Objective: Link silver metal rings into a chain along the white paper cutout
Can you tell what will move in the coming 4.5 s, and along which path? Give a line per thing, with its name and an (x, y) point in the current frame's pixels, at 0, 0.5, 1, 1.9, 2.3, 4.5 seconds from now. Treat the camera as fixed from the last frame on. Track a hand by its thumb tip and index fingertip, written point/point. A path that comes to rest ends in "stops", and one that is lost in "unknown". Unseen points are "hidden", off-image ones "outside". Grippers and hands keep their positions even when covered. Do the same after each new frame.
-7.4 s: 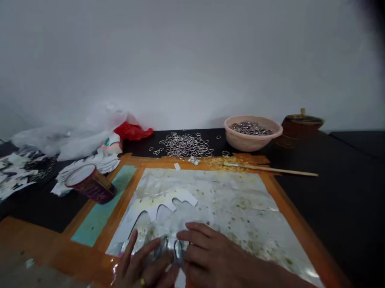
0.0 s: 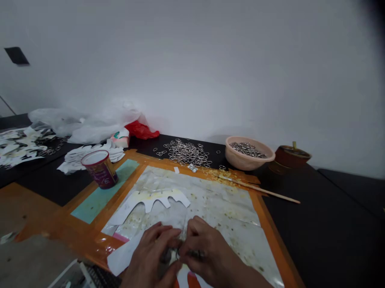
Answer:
white cutout with grey trim and metal rings: (165, 258) (165, 259) (164, 260) (163, 264) (164, 262) (165, 266)
left hand: (173, 258)/(179, 231) (174, 258)/(178, 266) (172, 257)/(176, 265) (174, 257)/(178, 267) (172, 256)/(175, 269) (161, 263)/(176, 262)
right hand: (184, 254)/(181, 263) (182, 256)/(186, 263) (186, 256)/(181, 261) (184, 264)/(192, 279) (189, 261)/(188, 269) (185, 270)/(183, 274)

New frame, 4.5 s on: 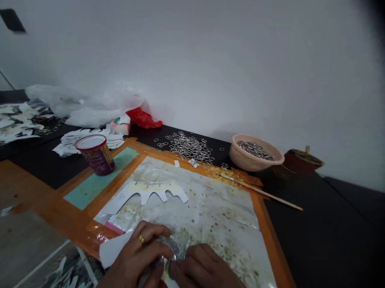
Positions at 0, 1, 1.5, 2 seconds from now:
white cutout with grey trim and metal rings: (158, 261) (159, 264) (155, 267) (155, 270)
left hand: (154, 258)/(170, 259) (151, 261)/(168, 264) (156, 258)/(162, 266) (158, 257)/(164, 260)
right hand: (178, 267)/(176, 270) (176, 277)/(176, 270) (177, 275)/(175, 267) (178, 270)/(176, 271)

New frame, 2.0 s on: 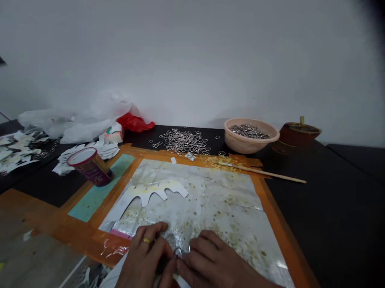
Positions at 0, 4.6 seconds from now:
white cutout with grey trim and metal rings: (161, 268) (194, 193)
right hand: (183, 264)/(182, 266) (212, 203)/(216, 214)

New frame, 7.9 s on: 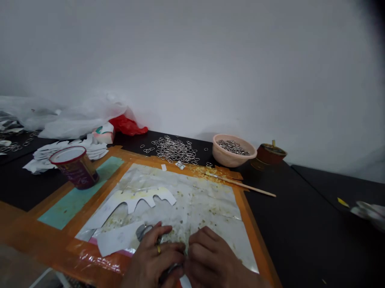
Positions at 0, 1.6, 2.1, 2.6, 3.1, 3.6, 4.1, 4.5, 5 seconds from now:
left hand: (171, 262)/(183, 265) (167, 259)/(181, 259) (171, 258)/(177, 273) (161, 264)/(181, 255) (161, 265)/(182, 266) (177, 257)/(182, 265) (175, 268)/(184, 265) (171, 281)/(180, 268) (166, 260)/(176, 249)

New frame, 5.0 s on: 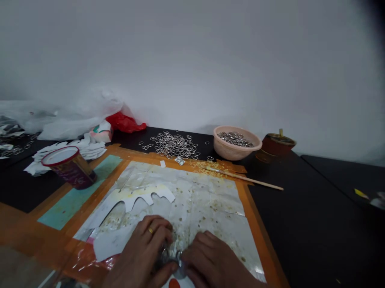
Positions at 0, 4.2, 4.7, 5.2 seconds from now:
white cutout with grey trim and metal rings: (150, 255) (192, 202) (196, 208) (183, 207)
right hand: (185, 262)/(186, 267) (201, 191)/(199, 198) (187, 207)/(191, 196) (192, 198)/(187, 202)

